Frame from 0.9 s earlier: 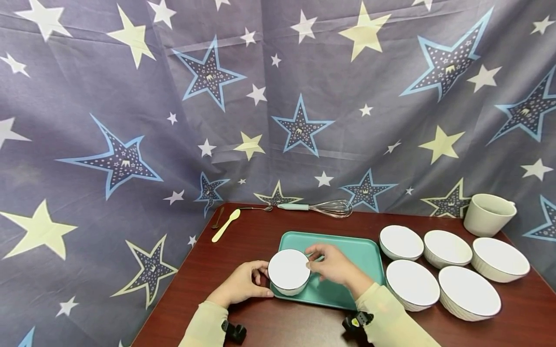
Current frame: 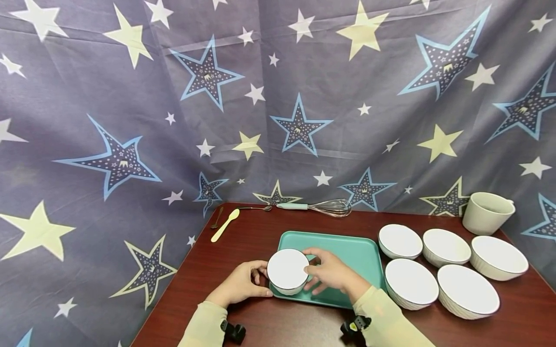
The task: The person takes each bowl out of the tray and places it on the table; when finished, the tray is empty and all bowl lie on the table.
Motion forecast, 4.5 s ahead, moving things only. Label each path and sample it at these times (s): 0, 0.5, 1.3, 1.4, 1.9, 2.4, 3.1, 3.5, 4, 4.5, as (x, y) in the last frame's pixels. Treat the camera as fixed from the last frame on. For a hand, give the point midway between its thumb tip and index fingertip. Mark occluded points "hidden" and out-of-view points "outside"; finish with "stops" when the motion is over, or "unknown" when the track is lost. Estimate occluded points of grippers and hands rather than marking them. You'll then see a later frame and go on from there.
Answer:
small white bowl with dark rim: (288, 271) (289, 271) (294, 270) (296, 267) (309, 251) (331, 239) (365, 241) (388, 244) (421, 250) (462, 252)
right hand: (296, 259) (297, 259) (303, 260) (304, 258) (317, 243) (340, 231) (374, 234) (397, 239) (429, 248) (471, 254)

